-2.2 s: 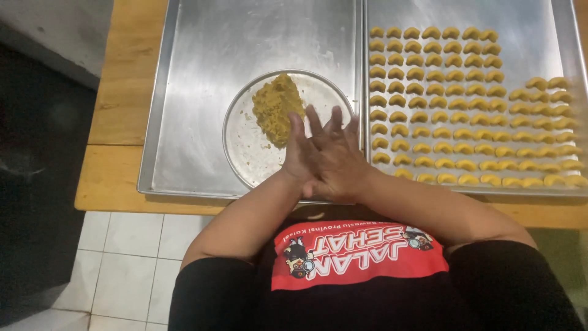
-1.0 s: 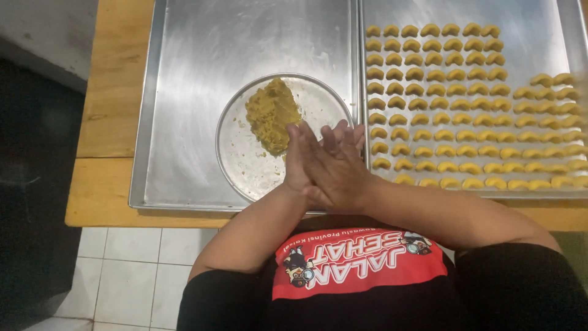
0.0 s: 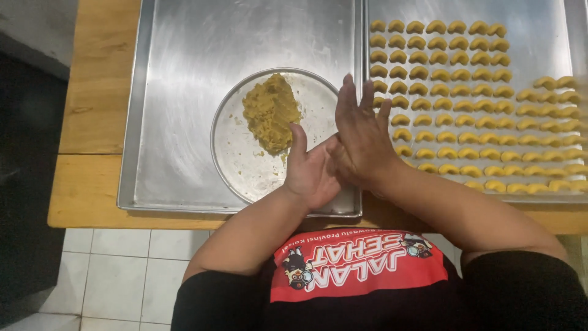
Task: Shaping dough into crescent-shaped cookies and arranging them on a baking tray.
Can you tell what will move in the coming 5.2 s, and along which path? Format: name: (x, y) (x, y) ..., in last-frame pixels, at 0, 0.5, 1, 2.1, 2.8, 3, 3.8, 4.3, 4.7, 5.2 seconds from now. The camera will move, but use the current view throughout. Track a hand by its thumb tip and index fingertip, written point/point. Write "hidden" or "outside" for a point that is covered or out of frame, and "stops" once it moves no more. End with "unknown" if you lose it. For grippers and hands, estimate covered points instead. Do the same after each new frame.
left hand: (284, 127)/(360, 121) (274, 124)/(355, 112) (296, 158)/(328, 92) (270, 133)/(357, 104) (287, 144)/(357, 109) (281, 147)/(355, 109) (291, 147)/(346, 102) (277, 142)/(360, 108) (284, 130)/(347, 102) (279, 135)/(347, 116)
right hand: (326, 144)/(341, 87) (319, 147)/(331, 86) (315, 186)/(328, 108) (323, 182)/(337, 108) (311, 226)/(321, 131) (320, 148)/(353, 90) (308, 197)/(326, 121) (321, 151)/(350, 89) (307, 200)/(327, 117) (348, 163)/(350, 135)

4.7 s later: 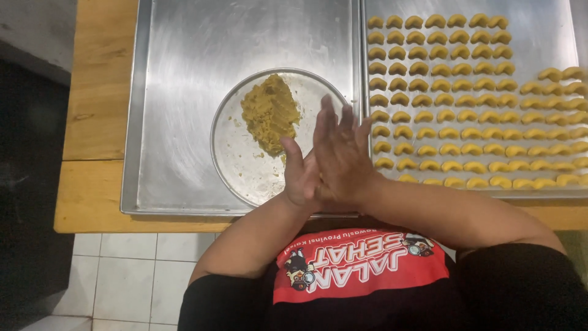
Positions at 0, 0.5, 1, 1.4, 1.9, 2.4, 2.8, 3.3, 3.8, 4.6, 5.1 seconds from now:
small yellow dough piece: hidden (329, 157) (360, 175) (396, 173) (432, 161) (568, 106) (546, 67) (527, 67) (534, 65) (526, 70) (526, 70)
left hand: (279, 127)/(341, 97) (275, 132)/(343, 112) (314, 148)/(351, 109) (366, 158)/(382, 120) (420, 144)/(412, 112) (535, 129)/(512, 110) (534, 126)/(515, 109) (523, 122)/(506, 105) (522, 120)/(506, 107) (287, 87)/(284, 71) (258, 89)/(246, 72)
right hand: (303, 197)/(322, 113) (344, 159)/(345, 130) (355, 181)/(356, 168) (392, 176)/(396, 163) (430, 161)/(435, 150) (563, 109)/(574, 94) (540, 73)/(544, 63) (530, 70)/(531, 63) (539, 62)/(537, 55) (340, 113)/(330, 104) (284, 96)/(270, 85)

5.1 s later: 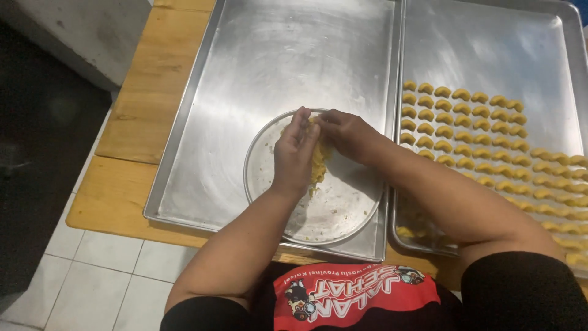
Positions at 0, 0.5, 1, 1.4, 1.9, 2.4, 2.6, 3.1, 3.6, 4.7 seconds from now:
small yellow dough piece: hidden (336, 141) (322, 161) (325, 166) (326, 170) hidden hidden hidden hidden hidden
left hand: (316, 127)/(301, 109) (320, 123)/(311, 113) (319, 119)/(344, 120) (283, 127)/(344, 132) (285, 120)/(352, 125) (340, 130)/(413, 137) (360, 226)/(375, 135) (345, 138)/(405, 142) (336, 134)/(397, 140) (353, 137)/(414, 142)
right hand: (323, 135)/(313, 123) (339, 146)/(334, 140) (320, 168)/(324, 163) (324, 152)/(321, 140) (361, 168)/(344, 137) (365, 182)/(386, 124) (360, 208)/(381, 138) (340, 247)/(351, 167) (352, 229)/(367, 149) (349, 190)/(378, 126)

